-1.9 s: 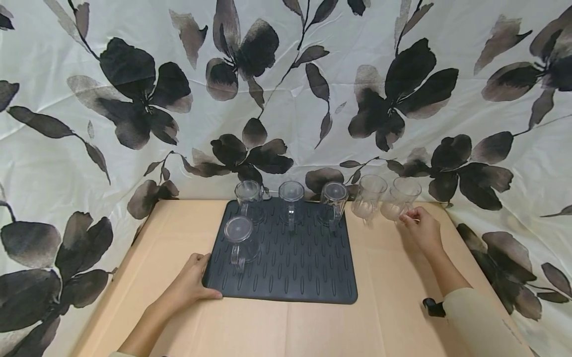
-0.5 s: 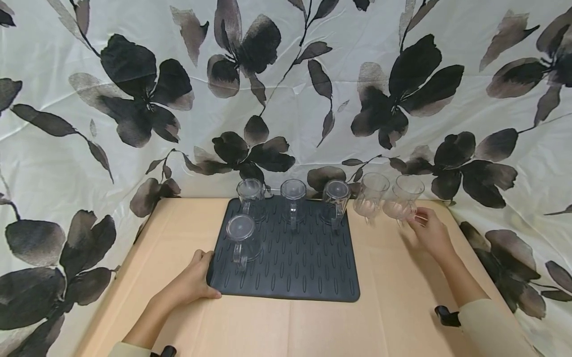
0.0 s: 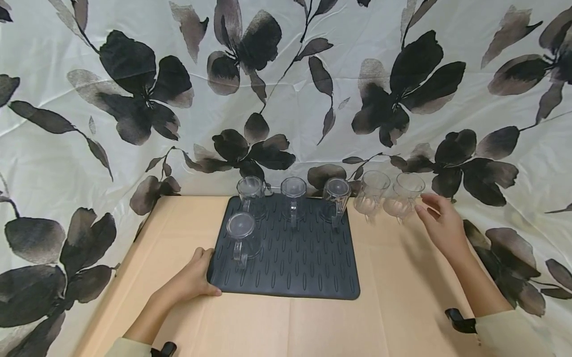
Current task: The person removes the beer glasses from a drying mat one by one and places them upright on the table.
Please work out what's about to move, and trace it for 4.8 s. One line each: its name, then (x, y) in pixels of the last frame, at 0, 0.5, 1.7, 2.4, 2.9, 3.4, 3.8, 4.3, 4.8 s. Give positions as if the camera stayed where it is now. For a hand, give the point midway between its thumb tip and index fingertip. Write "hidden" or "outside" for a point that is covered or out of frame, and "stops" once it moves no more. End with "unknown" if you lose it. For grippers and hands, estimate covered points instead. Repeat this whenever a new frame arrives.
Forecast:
clear glass beer mug: (243, 237) (243, 237) (243, 237) (243, 237) (244, 237) (245, 234) (245, 232) (249, 225) (273, 209)
right hand: (421, 200) (377, 207) (267, 256) (238, 264) (231, 265) (234, 262) (237, 258) (244, 253) (266, 234)

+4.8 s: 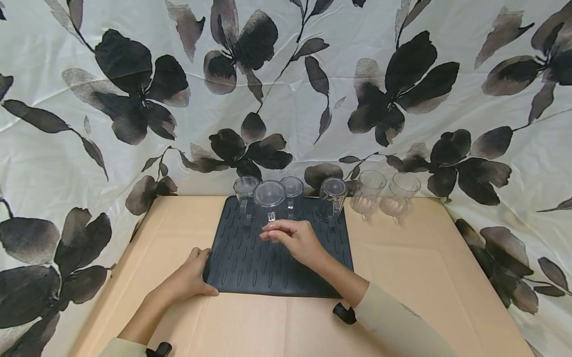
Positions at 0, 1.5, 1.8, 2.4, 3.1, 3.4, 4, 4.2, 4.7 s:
clear glass beer mug: (270, 208) (365, 165) (368, 167) (372, 163) (361, 167) (358, 168) (352, 170) (351, 169) (349, 161)
left hand: (212, 273) (209, 255) (209, 227) (253, 181) (312, 166) (326, 169) (329, 173) (327, 173) (324, 168)
right hand: (263, 234) (357, 198) (365, 201) (367, 200) (355, 204) (350, 204) (346, 205) (346, 205) (353, 198)

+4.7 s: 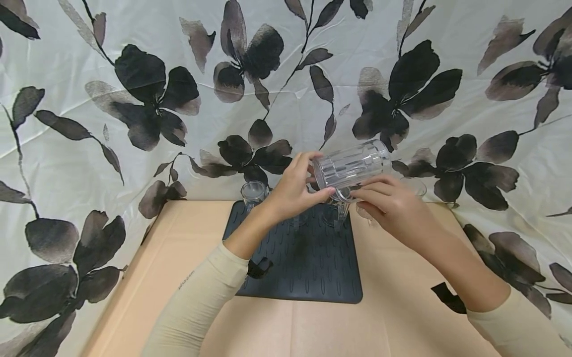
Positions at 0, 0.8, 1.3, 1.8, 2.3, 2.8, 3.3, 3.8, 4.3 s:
clear glass beer mug: (352, 166) (347, 159) (344, 162) (347, 162) (357, 157) (386, 153) (420, 157) (445, 159) (463, 163)
left hand: (328, 172) (321, 170) (318, 177) (322, 178) (317, 174) (295, 176) (271, 186) (243, 197) (230, 216)
right hand: (356, 202) (371, 193) (365, 190) (368, 191) (380, 187) (409, 184) (437, 188) (459, 189) (473, 191)

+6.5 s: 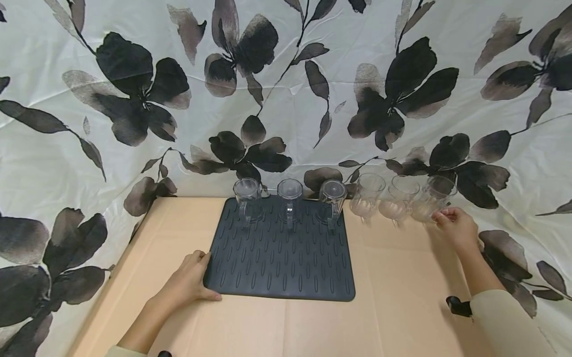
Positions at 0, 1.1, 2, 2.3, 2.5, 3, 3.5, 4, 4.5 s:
right hand: (439, 215) (438, 216) (456, 202) (442, 200) (428, 199) (385, 204) (350, 211) (332, 217) (328, 219)

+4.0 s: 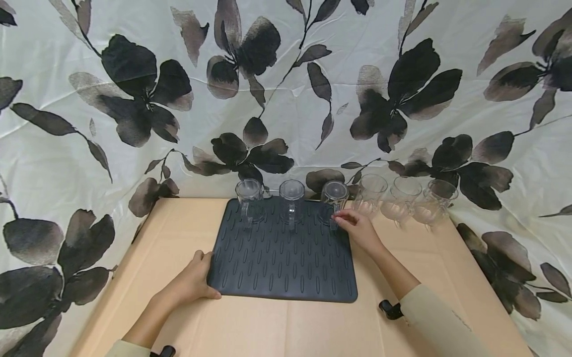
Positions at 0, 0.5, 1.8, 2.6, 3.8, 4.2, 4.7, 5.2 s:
clear glass beer mug: (333, 202) (332, 202) (340, 193) (354, 176) (371, 156) (367, 157) (363, 157) (361, 164)
left hand: (214, 276) (214, 276) (213, 276) (207, 257) (239, 178) (273, 164) (309, 152) (337, 157)
right hand: (334, 217) (330, 220) (339, 215) (352, 202) (370, 187) (366, 189) (359, 191) (353, 197)

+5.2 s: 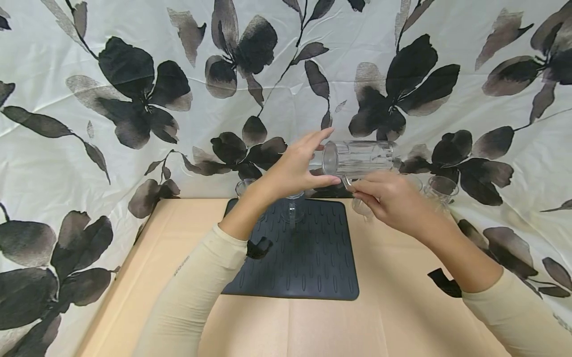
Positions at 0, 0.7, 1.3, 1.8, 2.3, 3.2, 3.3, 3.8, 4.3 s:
clear glass beer mug: (359, 160) (355, 164) (352, 158) (346, 152) (348, 154) (345, 158) (346, 157) (368, 163) (379, 185)
left hand: (336, 153) (335, 164) (332, 159) (321, 159) (323, 166) (320, 175) (321, 174) (309, 178) (292, 189)
right hand: (352, 193) (349, 196) (354, 190) (381, 184) (368, 187) (361, 188) (362, 188) (382, 195) (391, 214)

